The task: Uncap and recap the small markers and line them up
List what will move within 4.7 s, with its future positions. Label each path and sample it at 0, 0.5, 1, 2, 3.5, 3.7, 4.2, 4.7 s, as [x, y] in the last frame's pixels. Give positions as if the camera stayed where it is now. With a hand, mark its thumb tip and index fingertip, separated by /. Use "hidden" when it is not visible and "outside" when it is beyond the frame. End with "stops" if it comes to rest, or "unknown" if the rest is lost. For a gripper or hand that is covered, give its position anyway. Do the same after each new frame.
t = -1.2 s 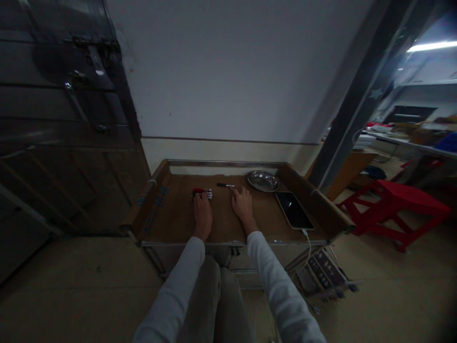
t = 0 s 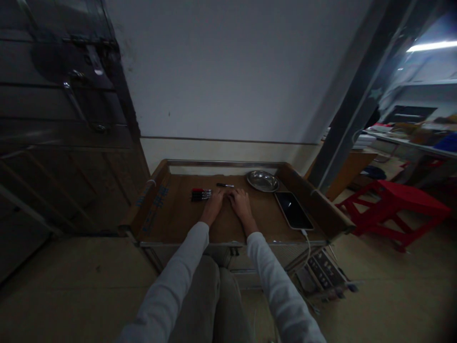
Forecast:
black-capped marker: [226, 186] [225, 186] [218, 199] [202, 201] [200, 202] [200, 201] [216, 198] [226, 186]
left hand: [221, 196]/[227, 194] [227, 193]/[231, 186] [220, 201]/[222, 199] [205, 202]/[207, 198] [220, 210]/[225, 209] [201, 203]/[206, 199] [212, 202]/[213, 200] [226, 182]/[224, 176]
right hand: [230, 196]/[229, 195] [236, 194]/[234, 193] [236, 197]/[233, 196] [233, 203]/[232, 196] [236, 204]/[232, 198] [236, 203]/[233, 199] [226, 192]/[221, 188] [232, 190]/[228, 189]

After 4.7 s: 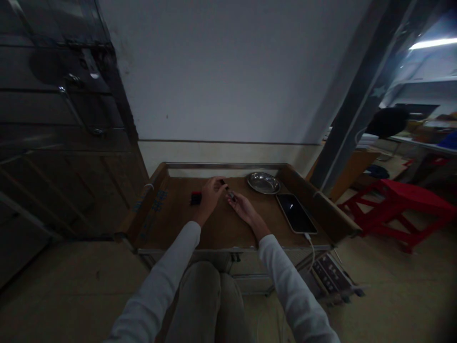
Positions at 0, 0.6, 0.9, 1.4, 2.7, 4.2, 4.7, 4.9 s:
black-capped marker: [196, 203] [196, 203] [196, 203] [196, 203] [223, 199] stops
left hand: [225, 185]/[224, 179] [219, 194]/[221, 193] [219, 201]/[224, 195] [223, 201]/[222, 201] [226, 201]/[226, 197] [218, 204]/[220, 199] stops
right hand: [233, 193]/[228, 192] [230, 196]/[229, 192] [228, 204]/[222, 200] [233, 203]/[230, 203] [231, 197]/[226, 197] [227, 208]/[224, 203] [233, 201]/[228, 200] [234, 202]/[229, 203]

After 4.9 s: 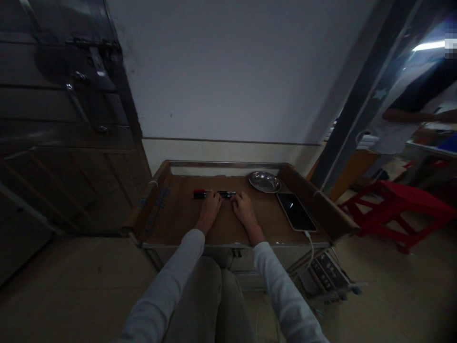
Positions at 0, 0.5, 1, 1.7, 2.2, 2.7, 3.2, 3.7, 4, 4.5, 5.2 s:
black-capped marker: [202, 194] [202, 194] [202, 194] [202, 194] [202, 194] [202, 194] [205, 194] [227, 197] [227, 198] [224, 195] [225, 202]
black-capped marker: [201, 197] [206, 196] [226, 200] [224, 197] [224, 201] stops
left hand: [220, 199]/[221, 199] [204, 198]/[203, 196] [229, 203]/[230, 193] [215, 195]/[214, 191] [219, 202]/[221, 201] [222, 204]/[224, 204] [207, 198]/[206, 193] [223, 200]/[225, 196] [228, 204]/[229, 192] [217, 196]/[215, 189] [220, 203]/[221, 203]
right hand: [235, 201]/[231, 201] [236, 199]/[232, 196] [233, 200]/[230, 198] [238, 197]/[238, 193] [227, 205]/[224, 203] [231, 204]/[229, 203] [233, 201]/[231, 201] [240, 195]/[235, 193] [234, 201]/[230, 199] [235, 201]/[233, 197] [227, 206]/[226, 204]

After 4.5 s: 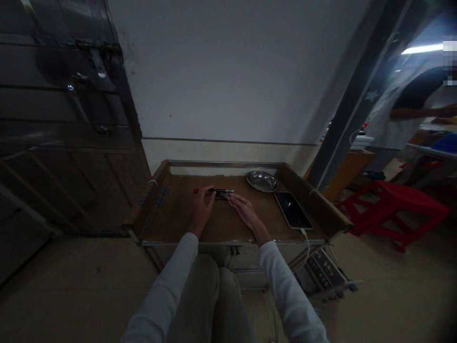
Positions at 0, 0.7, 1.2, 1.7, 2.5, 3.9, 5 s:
red-capped marker: [198, 191] [198, 191] [198, 191] [201, 188] [221, 189] [224, 205] [224, 205]
black-capped marker: [221, 192] [223, 201] stops
left hand: [215, 194]/[214, 188] [218, 202]/[219, 201] [220, 203]/[222, 203] [199, 192]/[199, 191] [218, 187]/[216, 179] [208, 200]/[209, 196] [206, 199]/[207, 192]
right hand: [233, 199]/[231, 195] [225, 204]/[224, 203] [230, 203]/[227, 201] [233, 197]/[231, 196] [234, 198]/[231, 194] [242, 201]/[241, 197] [241, 202]/[240, 194]

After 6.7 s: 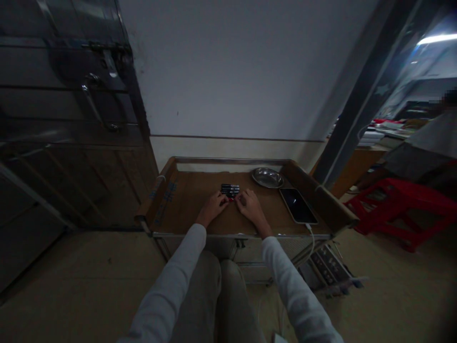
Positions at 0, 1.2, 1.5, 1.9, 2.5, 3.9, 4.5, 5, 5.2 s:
red-capped marker: [230, 200] [230, 198] [230, 200] [230, 195] [211, 190] stops
black-capped marker: [231, 195] [231, 195] [231, 195] [231, 195] [231, 195] [231, 194] [229, 192] [212, 193] [212, 191]
left hand: [227, 203]/[228, 203] [229, 195]/[230, 192] [233, 203]/[232, 199] [230, 196]/[230, 193] [213, 189]/[215, 188] [230, 197]/[232, 192] [229, 195]/[230, 192] [212, 194]/[214, 192] [211, 193]/[213, 191]
right hand: [237, 199]/[237, 199] [234, 196]/[230, 194] [243, 193]/[240, 192] [240, 194]/[237, 191] [237, 198]/[233, 197] [238, 195]/[235, 194] [238, 196]/[234, 187] [241, 197]/[236, 192] [240, 196]/[236, 193]

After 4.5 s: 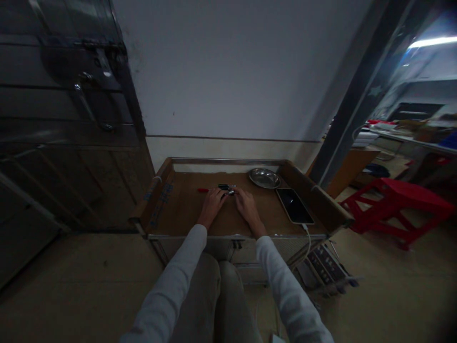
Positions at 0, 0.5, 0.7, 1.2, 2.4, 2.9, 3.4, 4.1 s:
black-capped marker: [226, 192] [208, 193] [209, 192] [205, 192] stops
black-capped marker: [227, 193] [227, 193] [227, 193] [227, 193] [228, 198] [221, 191] [208, 195] [203, 196]
left hand: [227, 196]/[228, 193] [209, 195]/[211, 192] [208, 194]/[210, 192] [223, 196]/[224, 195] [230, 200]/[231, 195] [223, 193]/[223, 190] [212, 196]/[213, 192] [223, 192]/[223, 192]
right hand: [235, 196]/[231, 188] [238, 198]/[233, 193] [237, 197]/[234, 193] [235, 196]/[235, 195] [242, 193]/[240, 192] [233, 196]/[229, 183] [235, 195]/[232, 190] [233, 193]/[234, 191]

